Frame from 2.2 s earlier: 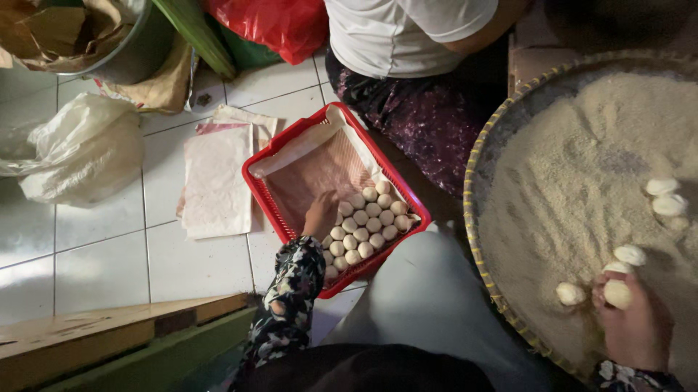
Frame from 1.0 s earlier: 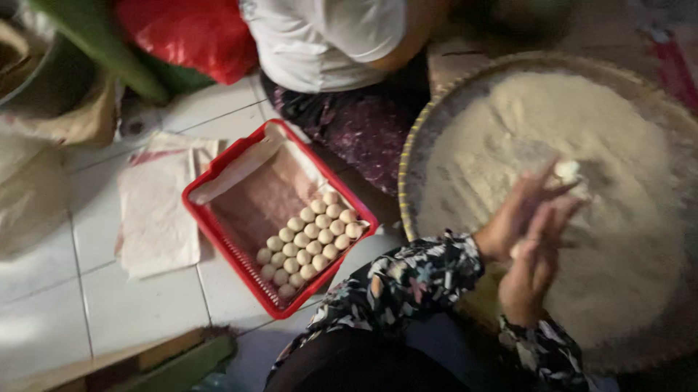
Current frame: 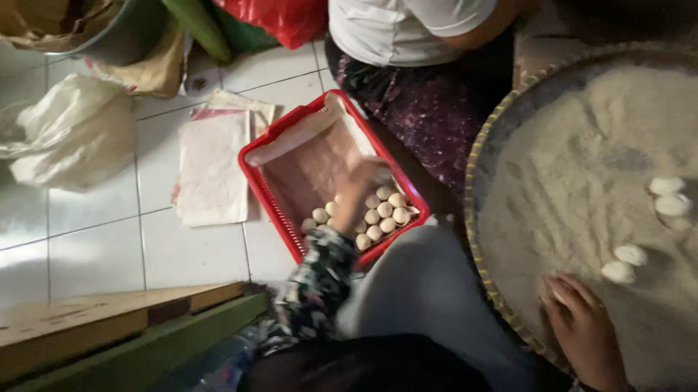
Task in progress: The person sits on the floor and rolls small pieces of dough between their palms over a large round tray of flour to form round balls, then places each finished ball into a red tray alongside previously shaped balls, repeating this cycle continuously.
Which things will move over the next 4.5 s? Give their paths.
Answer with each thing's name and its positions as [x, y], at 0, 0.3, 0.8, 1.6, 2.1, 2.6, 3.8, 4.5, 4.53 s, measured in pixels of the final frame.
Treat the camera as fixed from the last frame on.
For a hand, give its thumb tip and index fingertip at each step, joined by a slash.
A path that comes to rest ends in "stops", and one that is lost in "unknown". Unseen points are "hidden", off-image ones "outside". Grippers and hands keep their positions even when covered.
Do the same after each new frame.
dough ball: [434, 238] [371, 228] [299, 217] [299, 217] [299, 217] [299, 217] [299, 217] hidden hidden
dough ball: hidden [569, 296] [621, 323] hidden hidden hidden hidden hidden hidden
dough ball: [630, 255] [630, 255] [630, 255] [630, 255] hidden hidden hidden [598, 188] [585, 200]
left hand: [373, 168]/[382, 168] [304, 190]/[302, 188] [366, 161]/[368, 155] [655, 247]/[688, 239] [606, 212]/[667, 209] [455, 205]/[473, 205] [413, 169]/[418, 158] [495, 225]/[505, 225] [495, 226]/[505, 226]
right hand: [550, 294]/[552, 281] [572, 291]/[573, 287] [654, 296]/[630, 287] [677, 263]/outside [630, 259]/[661, 224] [604, 243]/[614, 214] [551, 227]/[597, 210] [567, 204]/[580, 182] [562, 218]/[572, 196]

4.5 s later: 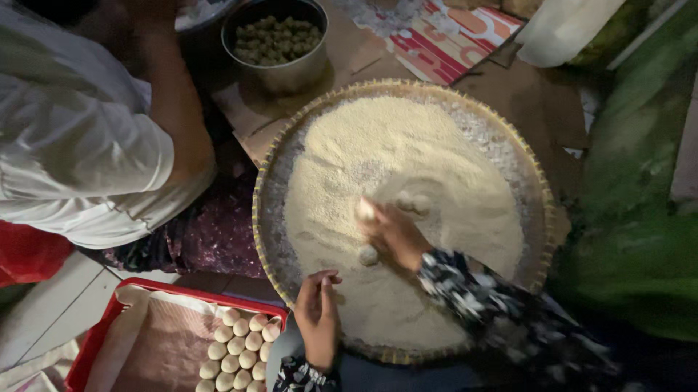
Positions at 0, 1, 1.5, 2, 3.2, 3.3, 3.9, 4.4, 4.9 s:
dough ball: [369, 255] [421, 276] [403, 282] [376, 278] [361, 261] [369, 265] [382, 261] [382, 261] hidden
dough ball: [366, 210] [391, 244] [391, 244] [391, 244] [391, 244] [391, 244] [391, 244] [399, 263] hidden
dough ball: [405, 201] [405, 201] [398, 274] hidden [416, 262] [420, 253] [436, 268] [415, 280] [445, 261]
dough ball: [421, 204] hidden hidden hidden [419, 286] [431, 275] hidden hidden hidden
dough ball: hidden hidden hidden hidden hidden [446, 257] [456, 267] hidden hidden
left hand: [327, 282]/[334, 274] [401, 289]/[390, 272] [376, 269]/[381, 262] [380, 268]/[378, 265] [366, 263]/[364, 250] [375, 262]/[373, 250] [356, 252]/[361, 244] [362, 254]/[365, 243] [351, 254]/[351, 245]
right hand: [367, 231]/[359, 213] [429, 248]/[436, 257] [386, 296]/[390, 270] [424, 260]/[427, 274] [424, 284]/[420, 250] [430, 236]/[434, 202] [441, 235]/[450, 206] [417, 268]/[408, 251] [373, 301]/[367, 278]

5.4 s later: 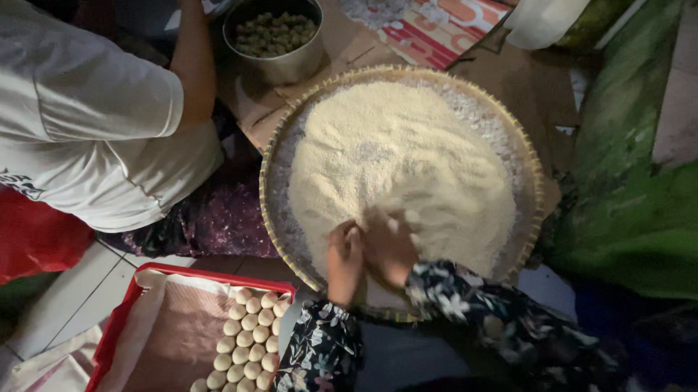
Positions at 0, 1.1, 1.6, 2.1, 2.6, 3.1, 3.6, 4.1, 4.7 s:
left hand: [357, 235]/[355, 224] [379, 232]/[379, 226] [352, 211]/[357, 204] [364, 218]/[388, 208] [333, 209]/[369, 181] [359, 213]/[379, 196] [340, 212]/[356, 181] [367, 242]/[373, 220] [214, 342]/[215, 341]
right hand: [365, 253]/[362, 224] [418, 256]/[421, 234] [657, 332]/[607, 306] outside/[625, 320] outside/[617, 316] [685, 354]/[610, 313] [370, 266]/[355, 242] [379, 220]/[371, 197] [387, 235]/[386, 216]

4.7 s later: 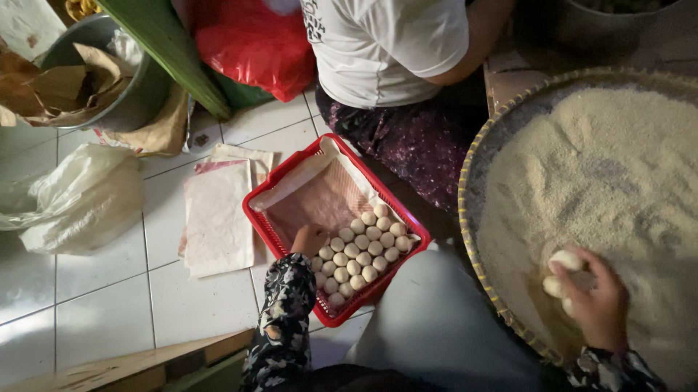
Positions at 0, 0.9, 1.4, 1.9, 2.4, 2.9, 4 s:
dough ball: [565, 261] hidden hidden hidden hidden [460, 237] hidden
dough ball: [553, 285] [553, 285] [553, 285] [553, 285] [553, 285] [553, 285] [585, 273]
left hand: [334, 229]/[334, 229] [578, 240]/[597, 240] [550, 206]/[618, 202] [574, 223]/[625, 222] [544, 201]/[602, 191] [465, 243]/[469, 226] [439, 178]/[444, 167]
right hand: [553, 266]/[567, 248] [634, 250]/[634, 226] [548, 251]/[572, 222] [570, 238]/[596, 220] [551, 251]/[555, 221] [544, 236]/[555, 218] [568, 262]/[558, 251]

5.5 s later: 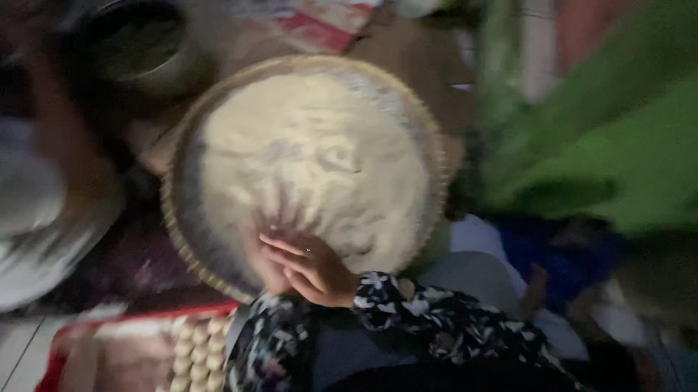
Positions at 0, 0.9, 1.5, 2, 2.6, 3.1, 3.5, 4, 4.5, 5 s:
dough ball: hidden [308, 239] [338, 231] hidden hidden hidden [292, 263] hidden hidden hidden
left hand: [261, 240]/[268, 206] [143, 360]/[143, 360] [127, 319]/[125, 313] [273, 209]/[296, 183] [271, 215]/[285, 176] [273, 217]/[298, 182] [279, 236]/[300, 221] [136, 361]/[132, 357] [165, 337]/[164, 332] [152, 338]/[136, 335]
right hand: [282, 262]/[268, 239] [315, 241]/[312, 227] [339, 207]/[332, 211] [291, 213]/[286, 181] [292, 232]/[280, 211] [290, 238]/[277, 224] [310, 248]/[301, 228] [397, 338]/[390, 324] [386, 332]/[382, 322] [392, 305]/[389, 306]

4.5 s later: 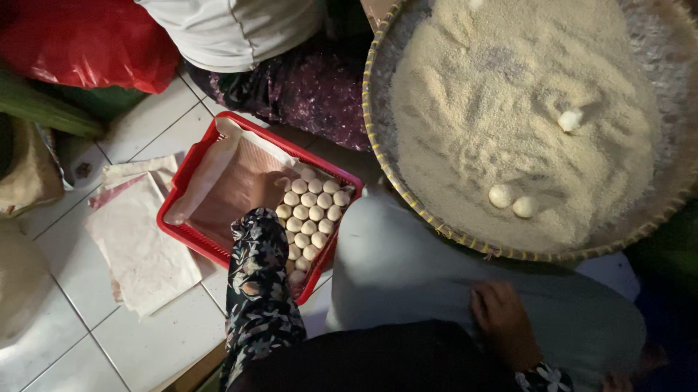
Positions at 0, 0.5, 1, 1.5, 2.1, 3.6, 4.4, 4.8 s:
dough ball: [525, 207] [525, 207] [525, 207] [502, 200] hidden hidden [291, 166] [303, 174]
dough ball: [501, 196] [501, 196] [501, 196] [501, 196] hidden hidden [502, 184] [542, 196]
left hand: [291, 172]/[291, 167] [283, 166]/[274, 155] [403, 166]/[410, 146] [472, 195]/[471, 177] [469, 129]/[514, 114] [498, 135]/[524, 133] [300, 157]/[295, 151] [299, 158]/[296, 156]
right hand: [474, 299]/[477, 289] [503, 283]/[498, 282] [533, 233]/[529, 232] [483, 205]/[493, 191] [483, 153]/[486, 133] [505, 157]/[506, 128] [495, 189]/[499, 173] [545, 170]/[533, 180]

